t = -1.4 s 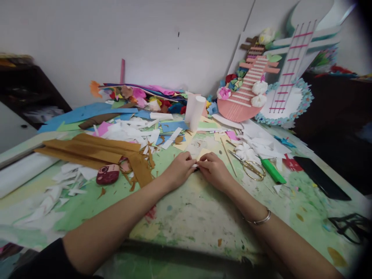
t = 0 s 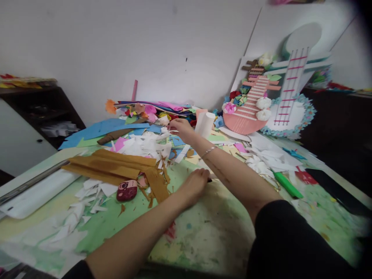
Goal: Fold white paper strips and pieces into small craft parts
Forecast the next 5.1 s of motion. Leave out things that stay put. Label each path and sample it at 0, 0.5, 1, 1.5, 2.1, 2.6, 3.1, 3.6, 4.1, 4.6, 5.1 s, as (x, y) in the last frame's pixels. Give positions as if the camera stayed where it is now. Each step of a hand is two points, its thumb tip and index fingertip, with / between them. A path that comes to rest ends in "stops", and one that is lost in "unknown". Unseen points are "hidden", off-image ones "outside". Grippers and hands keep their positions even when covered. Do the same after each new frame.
pleated white paper strip: hidden (209, 161) (217, 170) (231, 174) (232, 180) (223, 176) (223, 177) (224, 178) (224, 183) (239, 208) (240, 207)
thin white thread: (169, 126) (234, 160) (222, 171) (226, 185) (233, 192) (228, 190) (228, 189) (228, 191) (237, 199) (242, 200) (238, 193)
right hand: (169, 125)/(169, 128) (242, 161)/(242, 156) (231, 172)/(222, 171) (230, 184)/(223, 172) (235, 185)/(232, 178) (233, 178)/(227, 173) (235, 177)/(228, 174) (233, 178)/(226, 175) (246, 188)/(237, 174) (246, 186)/(237, 184) (244, 179)/(238, 178)

